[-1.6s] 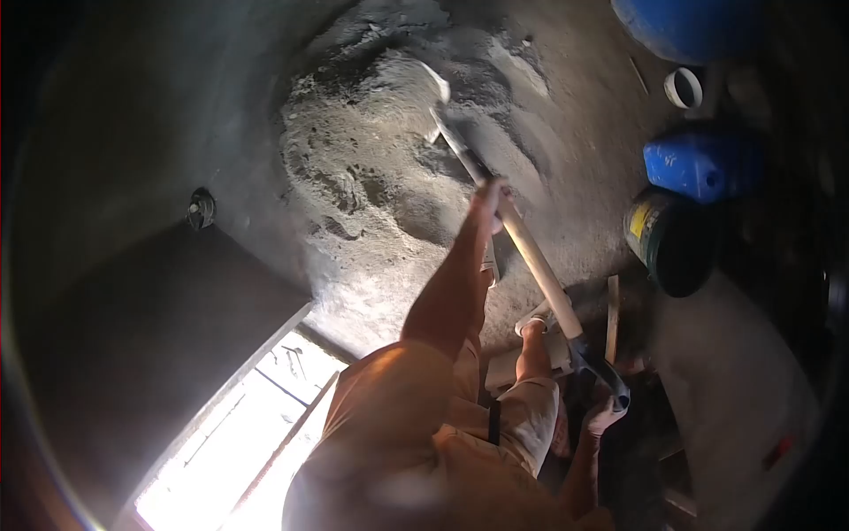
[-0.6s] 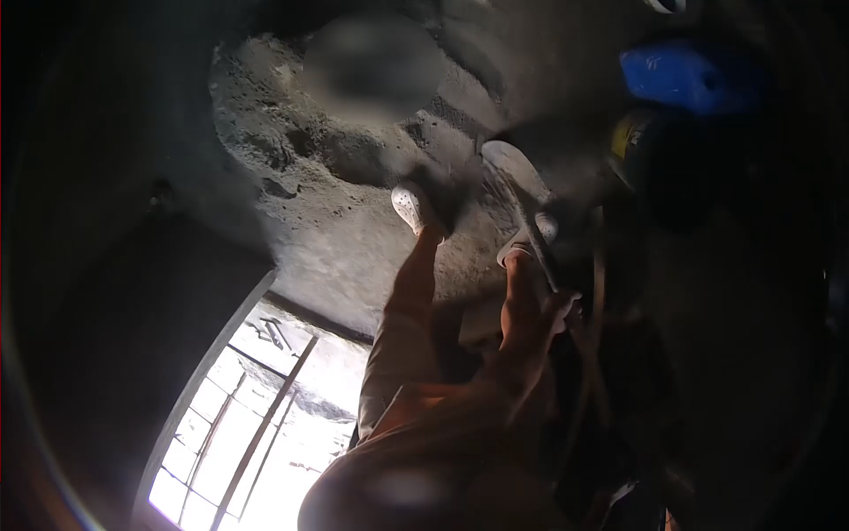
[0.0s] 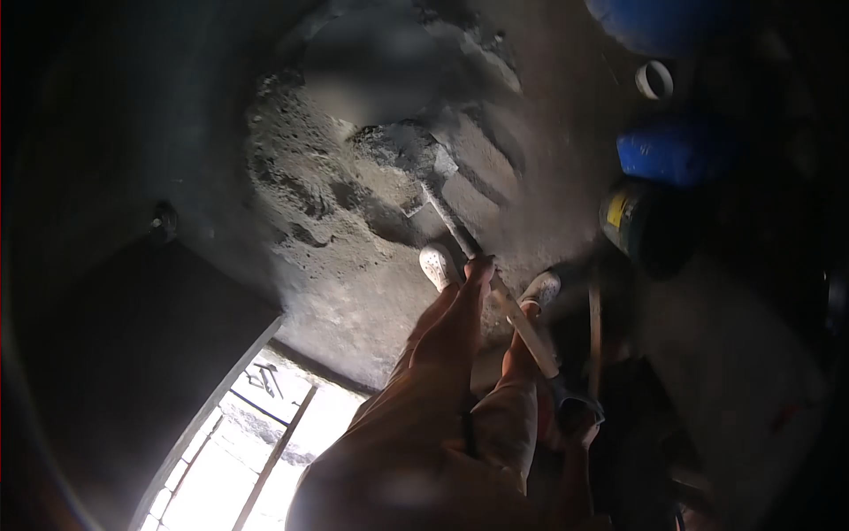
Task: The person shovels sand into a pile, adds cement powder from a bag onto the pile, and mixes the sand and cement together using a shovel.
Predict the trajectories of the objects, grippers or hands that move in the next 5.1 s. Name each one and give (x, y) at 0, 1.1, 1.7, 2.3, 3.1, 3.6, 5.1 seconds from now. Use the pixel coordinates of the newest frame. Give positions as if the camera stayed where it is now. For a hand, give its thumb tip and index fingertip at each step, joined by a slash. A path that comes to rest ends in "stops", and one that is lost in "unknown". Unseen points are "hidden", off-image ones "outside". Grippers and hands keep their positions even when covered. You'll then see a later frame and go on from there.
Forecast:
shovel with wooden shaft: (494, 281) (626, 187) (537, 69) outside (575, 18) (505, 4) outside
left hand: (492, 255)/(491, 253) (626, 161)/(617, 169) (521, 50)/(521, 55) (393, 7)/(415, 10) (567, 17)/(567, 21) outside outside
right hand: (589, 402)/(583, 397) (681, 367)/(677, 364) (688, 144)/(690, 151) (705, 81)/(706, 80) (715, 63)/(714, 70) (678, 32)/(679, 34) outside

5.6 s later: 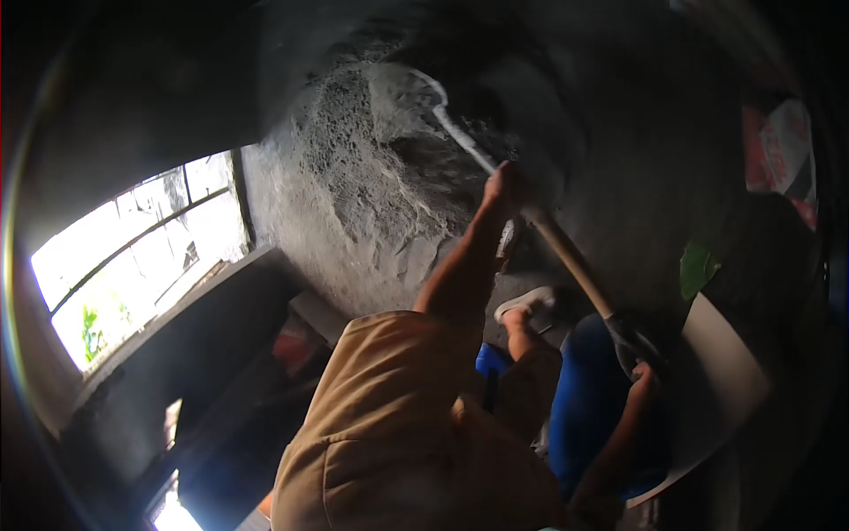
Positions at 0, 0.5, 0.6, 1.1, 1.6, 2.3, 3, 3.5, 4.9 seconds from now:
shovel with wooden shaft: (537, 216) (580, 233) (611, 234) (652, 271) (594, 235) (604, 196) (647, 242) (599, 237) (692, 232)
left hand: (519, 173)/(524, 175) (519, 178)/(536, 188) (582, 185)/(586, 192) (660, 250)/(660, 258) (579, 200)/(578, 205) (556, 152)/(568, 161) (613, 210)/(617, 214) (573, 209)/(575, 214) (697, 205)/(695, 212)
right hand: (648, 365)/(643, 368) (718, 363)/(719, 355) (727, 368)/(722, 366) (728, 417)/(722, 421) (711, 354)/(705, 369) (767, 308)/(767, 299) (773, 287)/(774, 302) (732, 280)/(732, 285) (770, 370)/(764, 374)

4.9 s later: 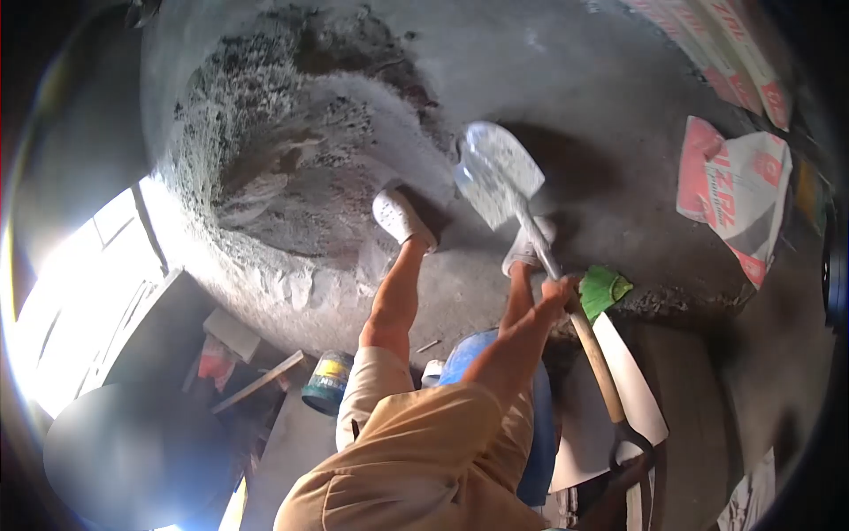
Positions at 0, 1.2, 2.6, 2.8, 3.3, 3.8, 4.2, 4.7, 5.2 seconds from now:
shovel with wooden shaft: (568, 299) (220, 284) (302, 82) (197, 159) (268, 214) (559, 169) (401, 177) (267, 229) (204, 278)
left hand: (576, 276)/(572, 281) (159, 249)/(178, 255) (268, 70)/(276, 71) (177, 136)/(182, 139) (202, 186)/(219, 184) (516, 128)/(527, 138) (377, 146)/(383, 153) (259, 188)/(266, 190) (165, 251)/(176, 253)
right hand: (647, 452)/(638, 453) (474, 507)/(483, 511) (665, 76)/(665, 105) (585, 163)/(585, 167) (705, 306)/(709, 277) (797, 331)/(787, 352) (631, 257)/(631, 283) (521, 379)/(511, 413) (242, 470)/(237, 468)

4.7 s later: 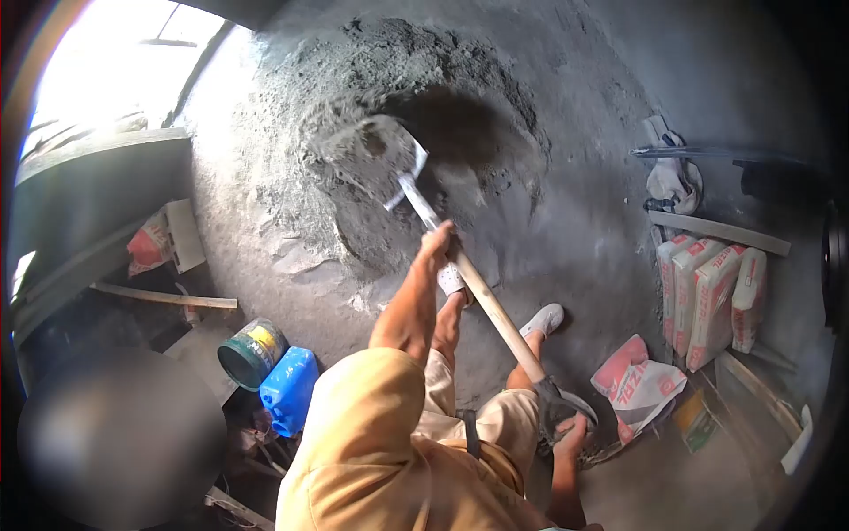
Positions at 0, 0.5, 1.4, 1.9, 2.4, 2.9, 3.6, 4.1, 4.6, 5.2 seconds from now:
shovel with wooden shaft: (464, 269) (409, 265) (526, 342) (474, 335) (399, 296) (491, 461) (494, 428) (415, 529) outside (655, 500)
left hand: (452, 223)/(455, 230) (388, 208)/(391, 218) (519, 317)/(518, 321) (464, 299)/(463, 304) (374, 244)/(377, 254) (505, 470)/(506, 425) (442, 482)/(433, 466) (363, 501)/(363, 497) (406, 493)/(405, 490) (475, 501)/(466, 491)
right hand: (582, 413)/(571, 426) (504, 438)/(514, 435) (611, 435)/(607, 445) (566, 436)/(559, 446) (492, 476)/(504, 474) (625, 494)/(632, 493) (594, 466)/(592, 468) outside outside (627, 514)/(638, 513)

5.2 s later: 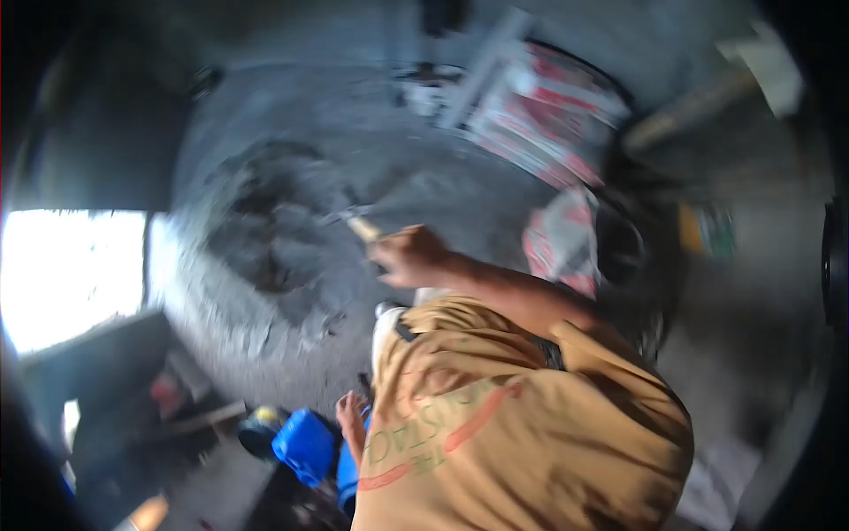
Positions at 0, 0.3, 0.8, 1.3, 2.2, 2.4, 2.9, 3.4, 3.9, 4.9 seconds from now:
shovel with wooden shaft: (361, 227) (401, 224) (328, 259) (273, 301) (328, 304) (407, 308) (604, 336) (646, 314) (627, 310) (628, 324)
open red and white cement bag: (562, 242) (562, 242) (562, 242) (562, 242) (562, 242) (562, 242) (562, 242) (562, 242) (562, 242) (575, 257)
left hand: (351, 391)/(350, 391) (322, 371)/(318, 371) (305, 380)/(306, 379) (323, 405)/(326, 405) (312, 402)/(314, 403) (331, 406)/(330, 401) (359, 333)/(354, 335) (531, 210)/(524, 211) (582, 202)/(574, 204) (579, 211)/(573, 207)
right hand: (387, 274)/(380, 259) (369, 273)/(372, 266) (323, 304)/(320, 293) (304, 329)/(294, 313) (376, 310)/(384, 295) (452, 330)/(464, 314) (611, 384)/(624, 375) (646, 370)/(654, 361) (638, 354)/(640, 364) (639, 362)/(645, 369)

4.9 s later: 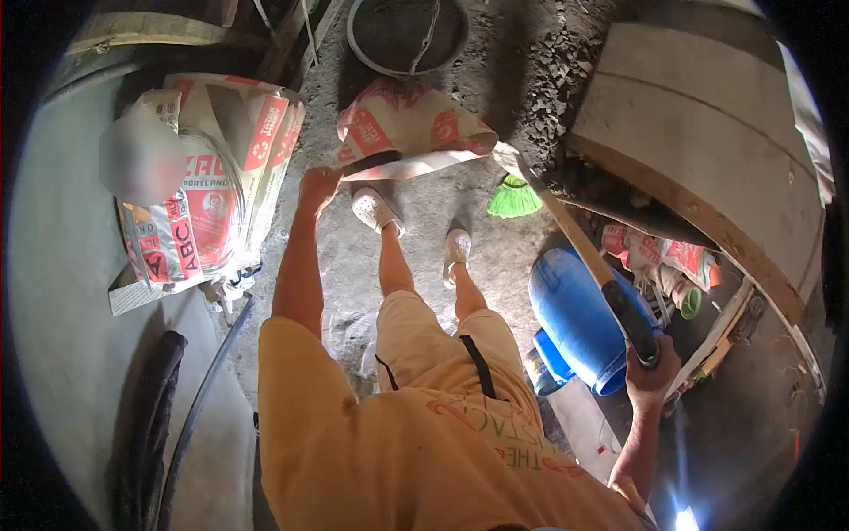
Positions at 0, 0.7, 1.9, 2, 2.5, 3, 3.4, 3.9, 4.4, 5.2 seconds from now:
shovel with wooden shaft: (573, 236) (571, 227) (578, 243) (579, 241) (579, 240) (580, 232) (572, 231) (585, 237) (589, 257) (700, 334)
open red and white cement bag: (414, 130) (423, 132) (434, 129) (438, 127) (418, 111) (418, 117) (413, 111) (419, 119) (410, 136) (430, 185)
left hand: (341, 176)/(335, 180) (392, 133)/(392, 127) (393, 87)/(398, 70) (421, 93)/(428, 82) (402, 47)/(399, 44) (422, 111)/(428, 102) (434, 102)/(447, 93) (407, 154)/(407, 148) (384, 215)/(384, 203) (524, 241)/(503, 228)
right hand: (631, 341)/(647, 345) (627, 341)/(641, 346) (613, 354)/(629, 363) (614, 354)/(631, 361) (614, 361)/(630, 360) (620, 349)/(637, 348) (616, 364)/(649, 351) (628, 346)/(641, 349) (642, 342)/(655, 348) (756, 489)/(769, 470)

